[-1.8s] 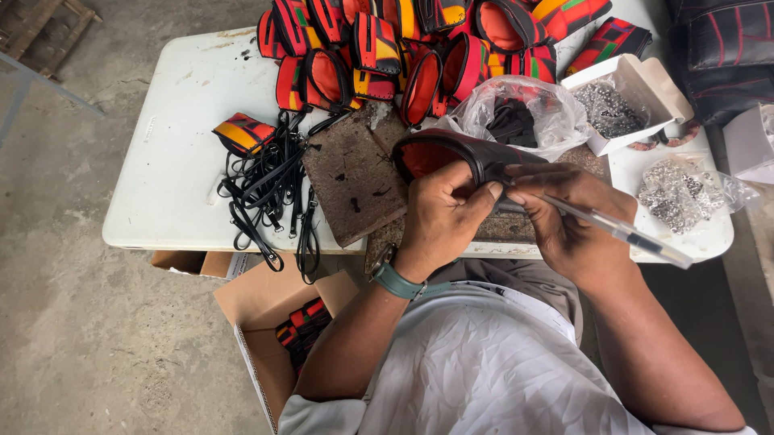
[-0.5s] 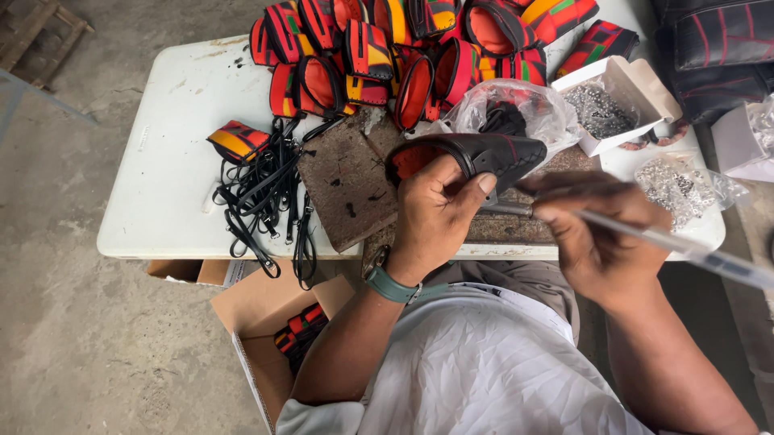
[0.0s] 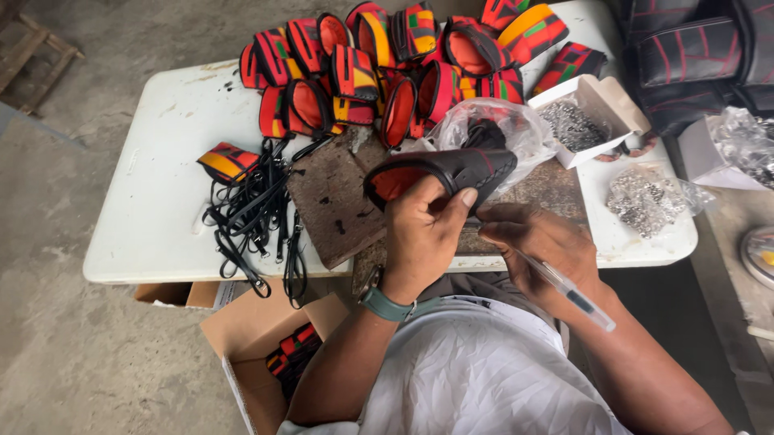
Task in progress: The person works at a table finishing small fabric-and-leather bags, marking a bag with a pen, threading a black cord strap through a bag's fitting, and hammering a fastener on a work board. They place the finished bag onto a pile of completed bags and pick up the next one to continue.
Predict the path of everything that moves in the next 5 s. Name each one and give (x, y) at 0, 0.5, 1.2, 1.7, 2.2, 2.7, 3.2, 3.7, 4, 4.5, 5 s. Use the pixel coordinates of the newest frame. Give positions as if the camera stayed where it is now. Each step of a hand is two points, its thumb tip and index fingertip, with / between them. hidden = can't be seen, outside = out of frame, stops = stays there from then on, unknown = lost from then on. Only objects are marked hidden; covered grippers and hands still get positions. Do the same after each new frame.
black leather pouch with red lining: (443, 176) (454, 174) (462, 179) (457, 190) (462, 195) (460, 183) (463, 176) (447, 168) (454, 178) (446, 184) (446, 193)
clear plastic pen: (559, 282) (575, 276) (626, 247) (571, 270) (594, 253) (580, 288) (555, 282) (569, 208) (501, 204) (589, 84) (564, 105)
left hand: (472, 192)/(470, 178) (478, 190)/(479, 175) (485, 193)/(487, 175) (482, 215)/(484, 207) (492, 214)/(496, 199) (484, 203)/(484, 191) (481, 197)/(483, 182) (473, 195)/(475, 182) (486, 202)/(486, 193) (436, 180)/(429, 207) (434, 191)/(423, 219)
right hand: (488, 233)/(488, 226) (492, 231)/(499, 225) (515, 227)/(520, 223) (502, 229)/(498, 216) (507, 221)/(511, 213) (497, 246)/(501, 240) (499, 244)/(502, 232) (517, 229)/(521, 214) (479, 233)/(474, 228) (591, 133)/(607, 124) (570, 132)/(599, 104)

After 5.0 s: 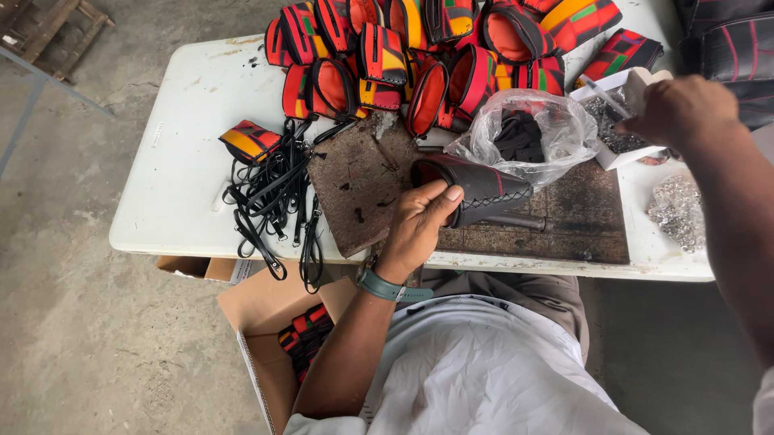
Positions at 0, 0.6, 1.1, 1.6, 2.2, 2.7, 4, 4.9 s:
black leather pouch with red lining: (472, 190) (451, 293) (479, 303) (480, 281) (481, 282) (476, 305) (416, 305) (415, 299)
square brown work board: (362, 185) (362, 185) (362, 185) (365, 193) (369, 214) (358, 220) stops
thin metal punch: (383, 153) (383, 153) (383, 153) (383, 153) (383, 153) (383, 153) (394, 202) (315, 262)
left hand: (459, 187)/(446, 215) (440, 247)/(460, 262) (335, 233)/(345, 251) (355, 242)/(356, 260) (383, 258)/(383, 272) (333, 287)/(327, 300) (410, 192)/(402, 202) (324, 269)/(333, 267)
right hand: (611, 129)/(647, 100) (508, 345)/(474, 310) (512, 333)/(526, 294) (513, 314)/(534, 281) (508, 311)/(527, 280) (503, 330)/(522, 297) (445, 338)/(449, 297) (446, 321)/(446, 290)

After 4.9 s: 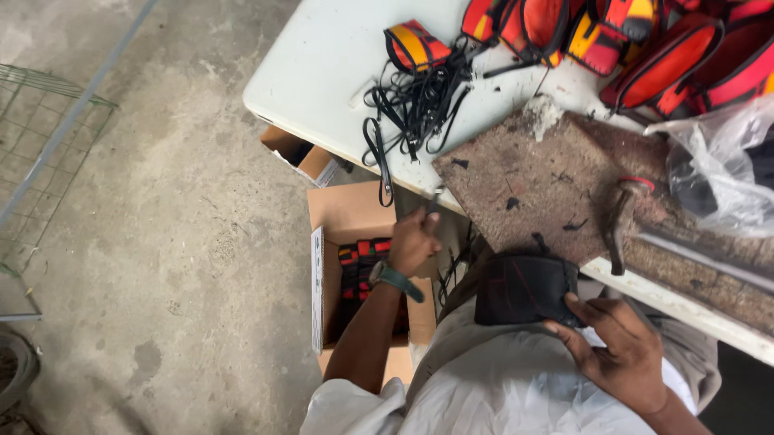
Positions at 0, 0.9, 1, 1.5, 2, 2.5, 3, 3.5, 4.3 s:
black leather pouch with red lining: (526, 290) (523, 295) (522, 299) (513, 295) (513, 293) (511, 295) (511, 288) (519, 288) (522, 287)
thin metal punch: (432, 205) (484, 202) (491, 202) (534, 199) (530, 200) (526, 200) (522, 208) (531, 240) (557, 259)
bunch of black cord straps: (415, 106) (429, 78) (427, 80) (416, 90) stops
left hand: (422, 212)/(430, 214) (411, 73)/(410, 54) (392, 64)/(388, 68) (532, 203)/(534, 199) (522, 230)/(528, 220) (516, 193)/(522, 172) (518, 215)/(510, 202) (523, 253)/(521, 246) (532, 258)/(527, 248)
right hand: (550, 328)/(570, 298) (544, 333)/(566, 302) (542, 336)/(567, 306) (537, 344)/(543, 319) (535, 344)/(541, 319) (526, 344)/(529, 312) (520, 335)/(524, 293) (516, 327)/(518, 284) (656, 259)/(684, 235)

